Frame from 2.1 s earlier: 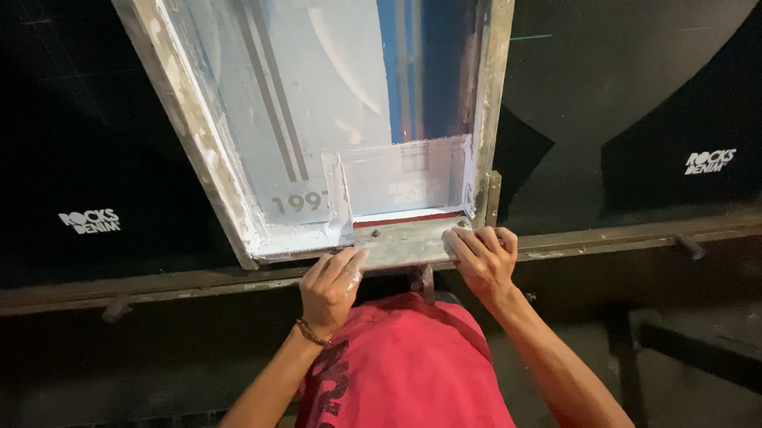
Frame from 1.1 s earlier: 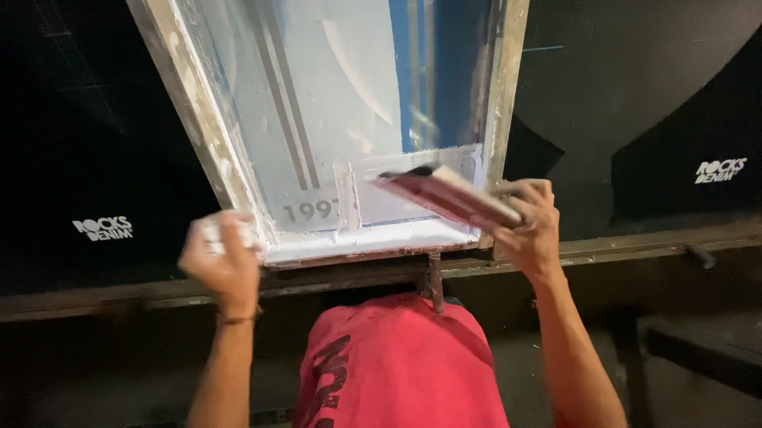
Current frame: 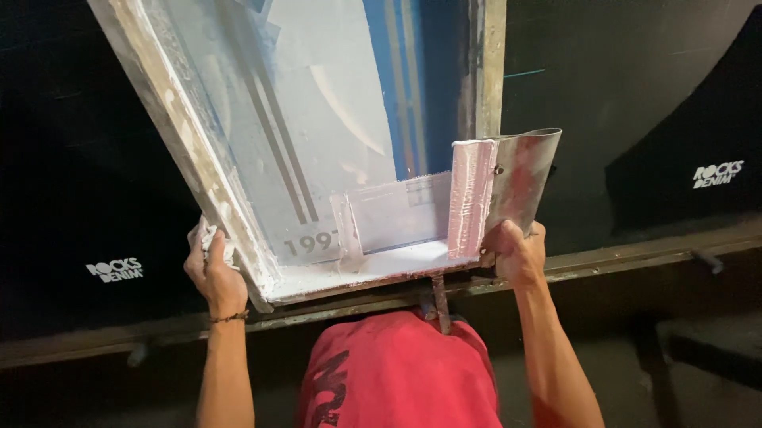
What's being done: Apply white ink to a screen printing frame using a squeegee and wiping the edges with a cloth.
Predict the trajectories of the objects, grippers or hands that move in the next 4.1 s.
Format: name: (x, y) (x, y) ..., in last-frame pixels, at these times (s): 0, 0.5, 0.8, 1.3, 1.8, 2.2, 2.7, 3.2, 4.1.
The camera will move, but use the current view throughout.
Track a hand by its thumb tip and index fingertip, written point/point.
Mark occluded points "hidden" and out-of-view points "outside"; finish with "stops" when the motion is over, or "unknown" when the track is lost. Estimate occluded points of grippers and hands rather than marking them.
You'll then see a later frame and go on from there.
metal screen printing frame: (331, 140) (331, 146) (331, 148) (330, 147) (331, 145) (332, 149) (334, 151) (335, 151) (342, 151)
metal squeegee with red blade: (500, 194) (505, 197) (507, 194) (511, 187) (505, 188) (518, 181) (511, 186) (510, 186) (504, 194)
right hand: (499, 221)/(501, 238) (506, 224)/(510, 242) (509, 225)/(515, 245) (507, 217)/(513, 241) (497, 214)/(502, 238) (514, 217)/(512, 250) (509, 220)/(507, 241) (512, 221)/(510, 243) (502, 221)/(504, 246)

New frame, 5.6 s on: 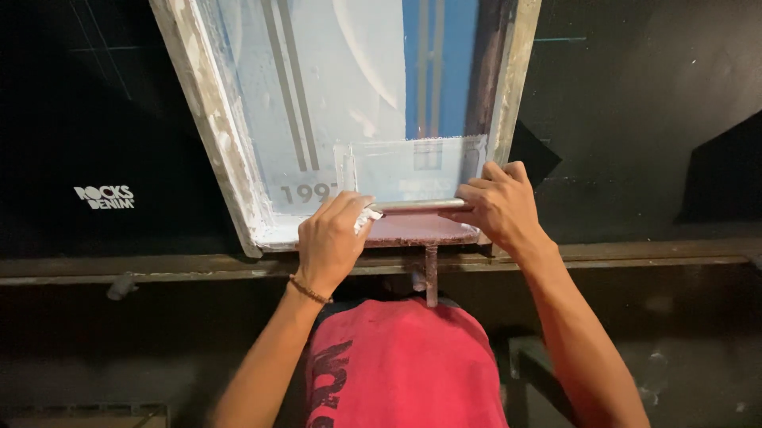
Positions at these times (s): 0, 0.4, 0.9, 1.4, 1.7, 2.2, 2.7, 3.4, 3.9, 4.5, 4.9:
metal screen printing frame: (351, 101) (351, 101) (351, 101) (351, 101) (351, 101) (351, 101) (351, 101) (351, 101) (351, 101) (351, 101) (342, 80)
metal squeegee with red blade: (417, 219) (416, 219) (417, 210) (418, 188) (421, 220) (420, 211) (422, 215) (418, 241) (415, 252) (498, 169) (515, 162)
small crumpled white cloth: (367, 216) (369, 217) (365, 204) (363, 222) (367, 257) hidden hidden (370, 275) (361, 279) (193, 198) (208, 176)
left hand: (371, 218)/(372, 200) (368, 221)/(370, 202) (369, 207)/(369, 191) (366, 206)/(370, 193) (374, 241)/(374, 229) (369, 226)/(373, 217) (374, 237)/(375, 225) (378, 261)/(374, 248) (365, 272)/(370, 250) (206, 176)/(206, 185) (211, 163)/(211, 154)
right hand: (442, 208)/(470, 203) (450, 216)/(474, 209) (456, 207)/(480, 204) (459, 187)/(469, 191) (460, 217)/(460, 220) (472, 202)/(471, 210) (464, 209)/(466, 214) (460, 240)/(460, 241) (461, 256)/(460, 246) (497, 198)/(507, 205) (506, 188)/(504, 211)

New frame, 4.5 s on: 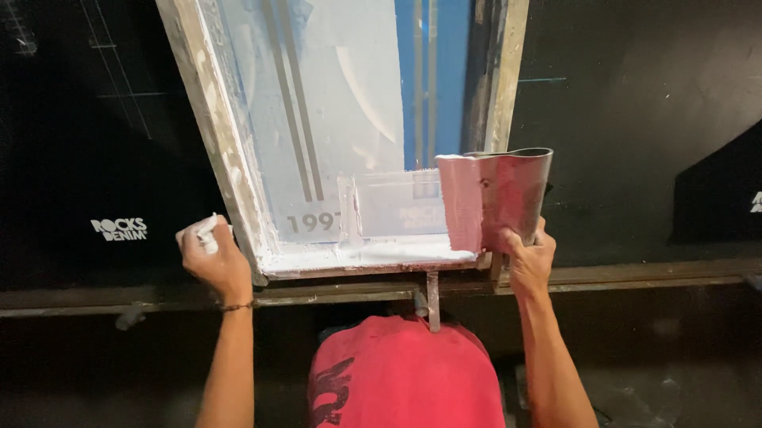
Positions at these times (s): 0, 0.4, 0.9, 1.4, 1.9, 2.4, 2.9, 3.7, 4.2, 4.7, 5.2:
metal screen printing frame: (351, 128) (346, 124) (345, 121) (343, 123) (349, 118) (350, 112) (347, 114) (347, 113) (348, 127) (350, 126) (342, 129)
metal squeegee with red blade: (493, 202) (509, 195) (514, 186) (506, 182) (512, 178) (497, 180) (496, 178) (501, 174) (514, 171) (522, 173) (523, 180)
small crumpled white cloth: (205, 234) (219, 213) (223, 219) (217, 214) (222, 215) (223, 212) (223, 212) (226, 213) (225, 222) (222, 220) (216, 221)
left hand: (218, 213)/(218, 221) (222, 201)/(222, 192) (223, 203)/(219, 190) (218, 198)/(218, 187) (222, 191)/(223, 188) (221, 179)/(221, 190) (223, 179)/(221, 189) (222, 192)/(225, 193) (224, 197)/(219, 186) (221, 201)/(214, 179) (214, 199)/(207, 175)
right hand: (493, 229)/(503, 237) (502, 220)/(501, 241) (514, 211)/(511, 234) (512, 203)/(512, 226) (508, 204)/(514, 234) (509, 211)/(509, 244) (504, 209)/(512, 237) (510, 201)/(514, 231) (516, 194)/(519, 223) (532, 211)/(525, 203) (525, 206)/(521, 236)

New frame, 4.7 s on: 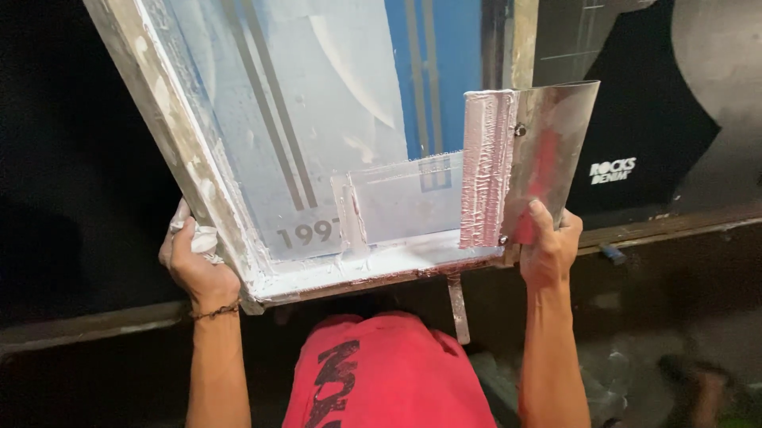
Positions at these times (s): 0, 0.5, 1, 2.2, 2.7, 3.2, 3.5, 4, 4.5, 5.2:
metal squeegee with red blade: (524, 164) (526, 172) (527, 166) (507, 174) (501, 175) (504, 179) (511, 176) (435, 218) (415, 252) (412, 244)
small crumpled white cloth: (199, 238) (191, 240) (206, 235) (209, 237) (210, 234) (208, 233) (210, 234) (152, 258) (362, 253) (359, 238)
left hand: (195, 218)/(185, 193) (186, 217)/(176, 190) (201, 217)/(194, 189) (208, 220)/(197, 185) (207, 220)/(197, 188) (198, 216)/(201, 193) (199, 217)/(204, 197) (121, 248)/(151, 242) (368, 257)/(364, 240) (364, 246)/(359, 228)
right hand: (538, 206)/(528, 196) (530, 201)/(527, 233) (529, 202)/(526, 221) (518, 205)/(519, 230) (516, 207)/(516, 230) (518, 207)/(516, 226) (523, 204)/(518, 221) (471, 248)/(480, 232) (443, 240)/(468, 227) (452, 239)/(470, 232)

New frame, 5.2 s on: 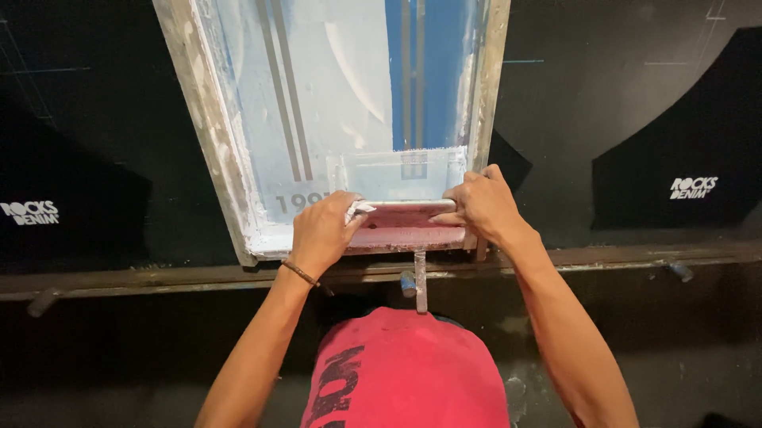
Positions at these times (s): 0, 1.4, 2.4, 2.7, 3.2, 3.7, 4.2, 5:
metal screen printing frame: (339, 109) (339, 109) (339, 109) (339, 109) (339, 109) (339, 109) (331, 94) (332, 89)
metal squeegee with red blade: (405, 221) (408, 203) (409, 249) (407, 252) (405, 261) (455, 189) (486, 175) (485, 166)
small crumpled white cloth: (358, 210) (362, 236) (365, 284) (363, 285) (354, 289) (213, 234) (210, 200) (217, 205)
left hand: (362, 218)/(359, 202) (357, 224)/(366, 207) (360, 276)/(367, 253) (360, 279)/(365, 256) (355, 280)/(359, 260) (237, 213)/(226, 209) (215, 189)/(207, 170) (216, 191)/(214, 167)
right hand: (441, 221)/(458, 216) (446, 210)/(453, 202) (453, 251)/(446, 239) (449, 250)/(444, 243) (445, 260)/(443, 251) (483, 212)/(501, 233) (482, 201)/(490, 210) (499, 197)/(494, 192)

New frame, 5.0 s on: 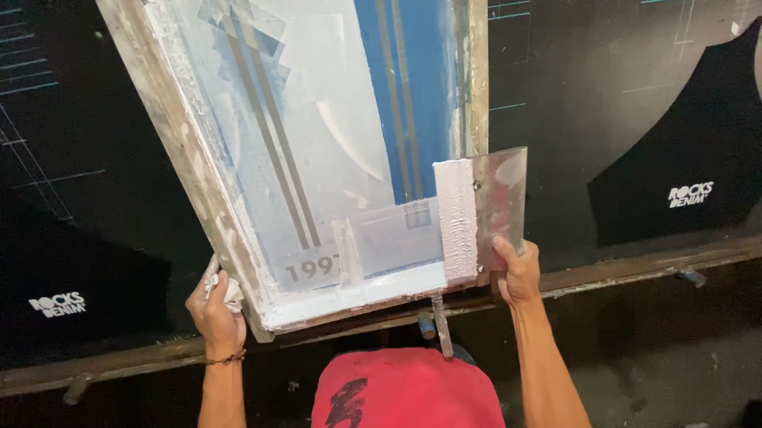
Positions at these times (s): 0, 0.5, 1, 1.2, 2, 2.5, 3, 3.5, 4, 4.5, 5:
metal screen printing frame: (326, 166) (323, 178) (333, 185) (334, 186) (332, 186) (329, 190) (328, 186) (327, 186) (330, 185) stops
metal squeegee with red blade: (480, 214) (487, 216) (501, 218) (497, 223) (495, 217) (490, 221) (492, 218) (490, 223) (479, 223) (471, 229) (394, 292)
small crumpled white cloth: (226, 290) (218, 293) (221, 295) (221, 296) (219, 294) (224, 288) (229, 288) (232, 290) (234, 289) (197, 306) (317, 315)
left hand: (224, 277)/(220, 252) (215, 271)/(204, 253) (214, 275)/(204, 255) (214, 273)/(203, 250) (214, 273)/(205, 251) (220, 275)/(207, 246) (228, 279)/(217, 250) (228, 279)/(215, 251) (232, 281)/(218, 251) (171, 300)/(179, 283) (342, 301)/(330, 282)
right hand: (499, 243)/(493, 238) (494, 238)/(500, 253) (501, 240)/(510, 258) (496, 247)/(506, 265) (496, 243)/(507, 264) (486, 243)/(499, 258) (488, 237)/(502, 257) (490, 246)/(505, 273) (486, 245)/(502, 272) (490, 263)/(494, 241) (428, 302)/(440, 277)

